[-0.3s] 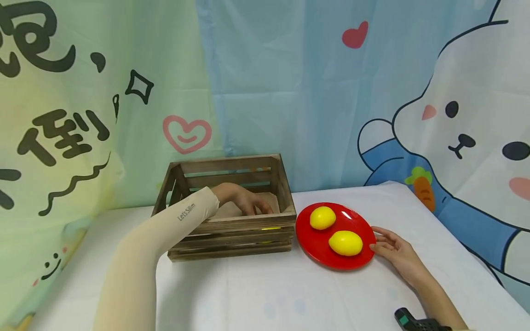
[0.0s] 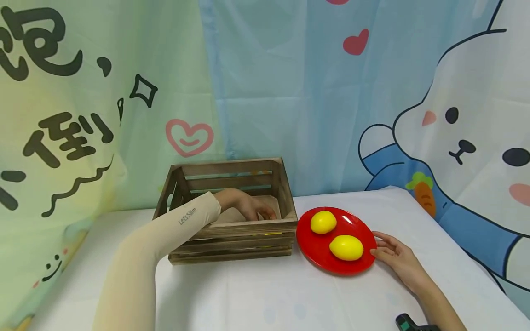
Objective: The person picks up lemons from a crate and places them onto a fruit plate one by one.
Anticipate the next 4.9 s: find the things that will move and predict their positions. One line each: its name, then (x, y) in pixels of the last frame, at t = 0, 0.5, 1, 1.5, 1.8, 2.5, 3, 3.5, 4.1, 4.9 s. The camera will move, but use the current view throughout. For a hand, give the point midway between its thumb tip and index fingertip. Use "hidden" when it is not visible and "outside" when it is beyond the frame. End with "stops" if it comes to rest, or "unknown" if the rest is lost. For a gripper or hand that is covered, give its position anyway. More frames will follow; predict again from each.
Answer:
yellow lemon: (272, 235) (272, 235) (266, 234) (262, 232) (262, 229) (261, 221) (261, 210) (261, 190) (262, 164) (301, 190)
left hand: (280, 225) (279, 228) (276, 227) (275, 221) (276, 223) (272, 219) (272, 210) (273, 191) (278, 167) (317, 191)

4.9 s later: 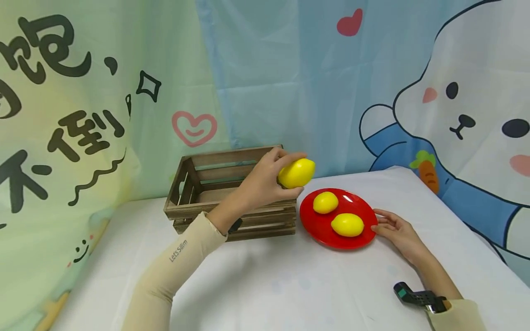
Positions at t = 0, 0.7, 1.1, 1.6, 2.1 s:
yellow lemon: (296, 173) (332, 229) (329, 226) (327, 222) (331, 222)
left hand: (314, 174) (345, 225) (340, 222) stops

